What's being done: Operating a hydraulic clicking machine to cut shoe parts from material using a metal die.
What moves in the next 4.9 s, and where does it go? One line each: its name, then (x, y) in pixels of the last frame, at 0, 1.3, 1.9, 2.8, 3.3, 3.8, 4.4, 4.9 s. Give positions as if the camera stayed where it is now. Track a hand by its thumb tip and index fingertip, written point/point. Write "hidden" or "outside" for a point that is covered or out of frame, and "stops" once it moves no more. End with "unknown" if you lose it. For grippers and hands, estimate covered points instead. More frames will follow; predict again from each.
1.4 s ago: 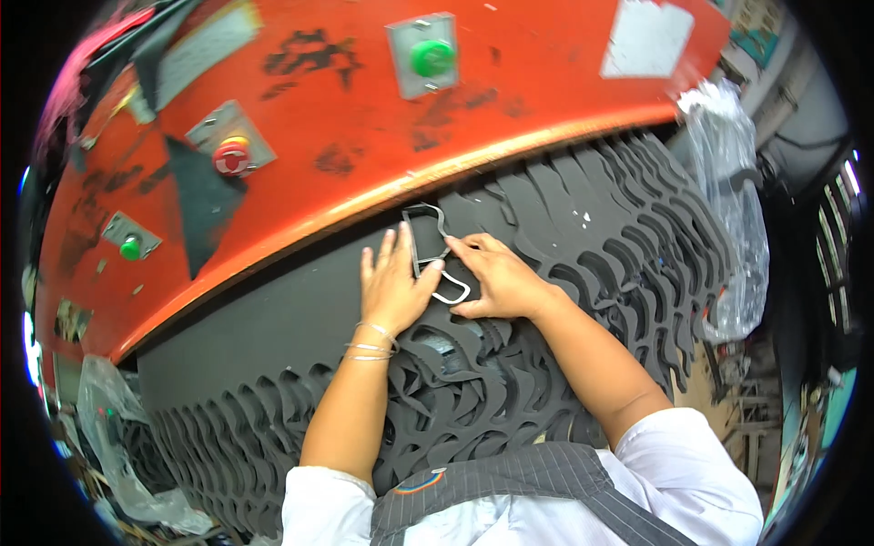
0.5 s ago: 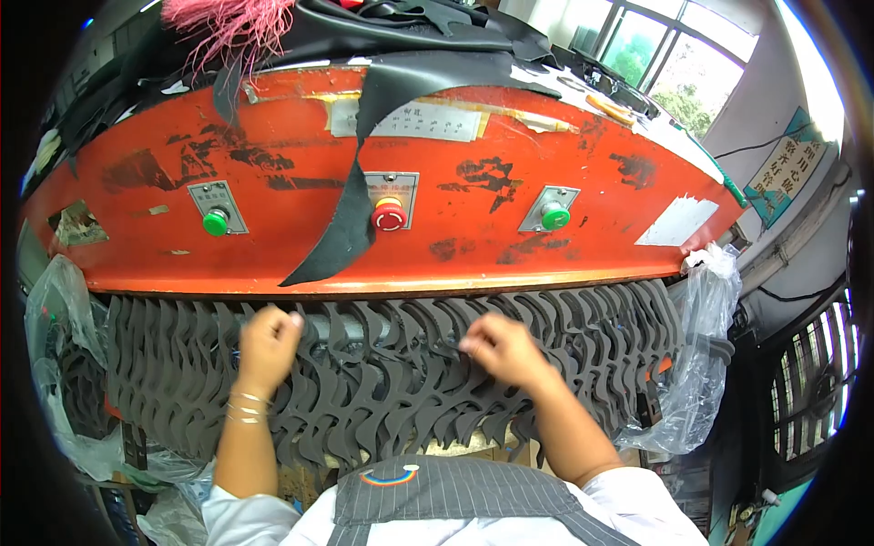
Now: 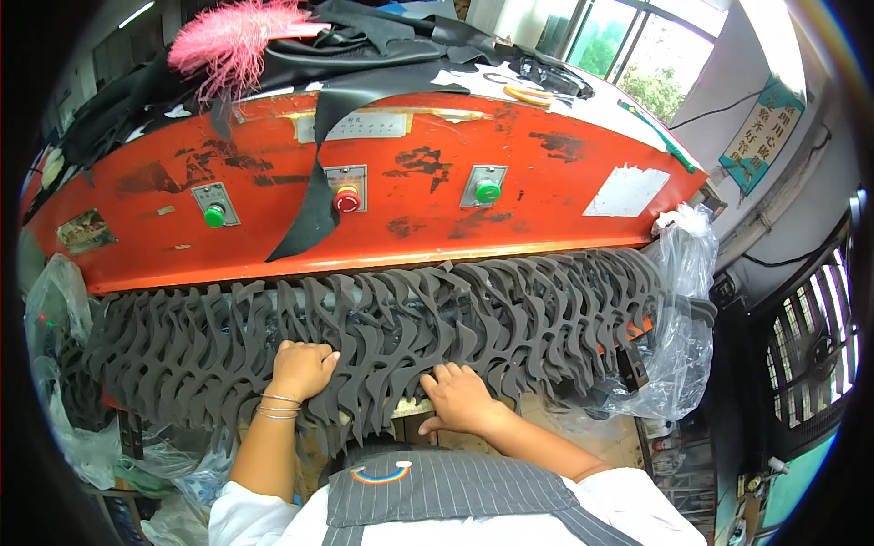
curved metal cutting die: (436, 281) (436, 281) (445, 288) (405, 296) (426, 312) hidden hidden hidden
stack of dark grey sheets with cut-outs: (382, 334) (419, 352) (419, 352) (419, 352) (399, 358) (387, 382) (458, 368) (482, 355)
left hand: (337, 358)/(328, 360) (371, 402)/(370, 392) (459, 321)/(453, 311) (420, 297)/(410, 279) (405, 317)/(402, 305) (232, 279)/(229, 299) (336, 404)/(318, 403) (359, 431)/(334, 425)
right hand: (424, 427)/(430, 382) (463, 428)/(460, 425) (455, 311)/(457, 306) (429, 335)/(435, 306) (434, 350)/(439, 317) (482, 252)/(491, 252) (439, 462)/(439, 434) (443, 457)/(441, 434)

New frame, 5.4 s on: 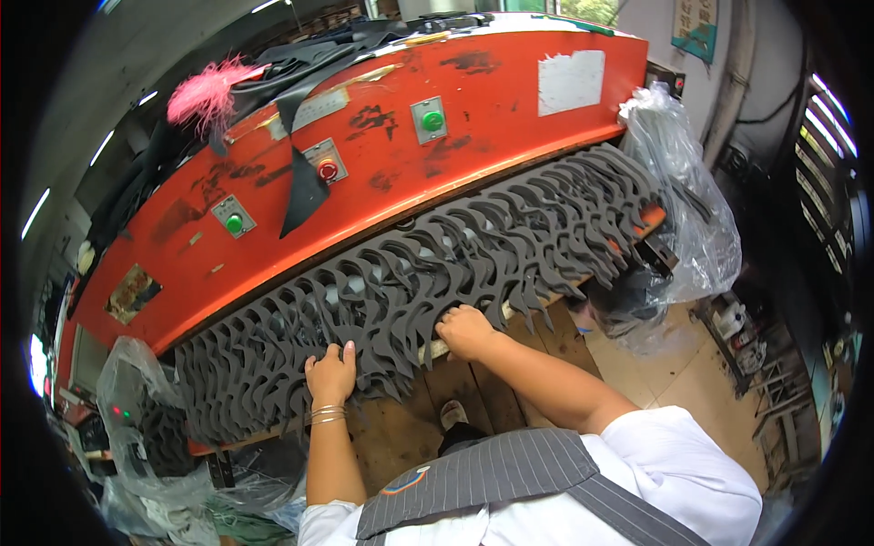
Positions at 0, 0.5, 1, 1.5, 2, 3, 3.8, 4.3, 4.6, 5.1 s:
curved metal cutting die: hidden (394, 188) (404, 188) (380, 200) (379, 196) hidden hidden hidden (376, 202) (380, 193)
stack of dark grey sheets with cut-outs: (403, 284) (405, 247) (405, 247) (405, 247) (405, 247) (405, 247) (403, 301) (406, 293) (412, 286) (407, 292)
left hand: (350, 345)/(339, 353) (344, 259)/(334, 240) (417, 208)/(405, 204) (361, 206)/(358, 202) (378, 213)/(368, 202) (279, 236)/(273, 249) (332, 321)/(326, 320) (336, 331)/(328, 343) (340, 322)/(330, 336) (387, 234)/(382, 229)
right hand: (453, 357)/(449, 334) (417, 261)/(419, 256) (411, 210)/(416, 209) (381, 217)/(384, 215) (390, 233)/(392, 199) (422, 160)/(429, 159) (440, 359)/(432, 330) (439, 355)/(435, 327) (444, 344)/(440, 323) (377, 208)/(377, 201)

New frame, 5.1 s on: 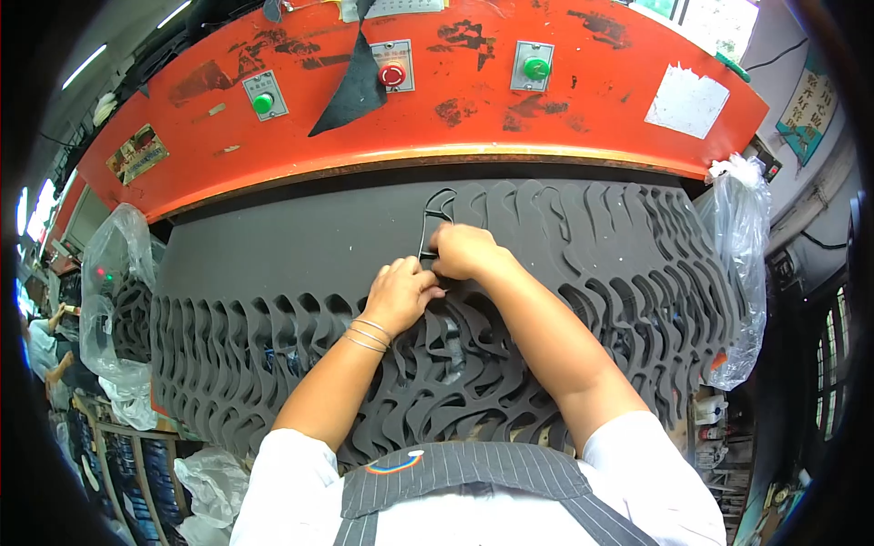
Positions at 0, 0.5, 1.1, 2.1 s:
curved metal cutting die: (437, 229) (476, 207) (385, 214) (372, 231)
left hand: (430, 290)/(425, 280) (424, 287)/(420, 267) (379, 231)/(375, 209) (336, 226)/(338, 223)
right hand: (427, 247)/(428, 231) (470, 202)/(457, 204) (385, 282)/(406, 234) (393, 239)/(424, 186)

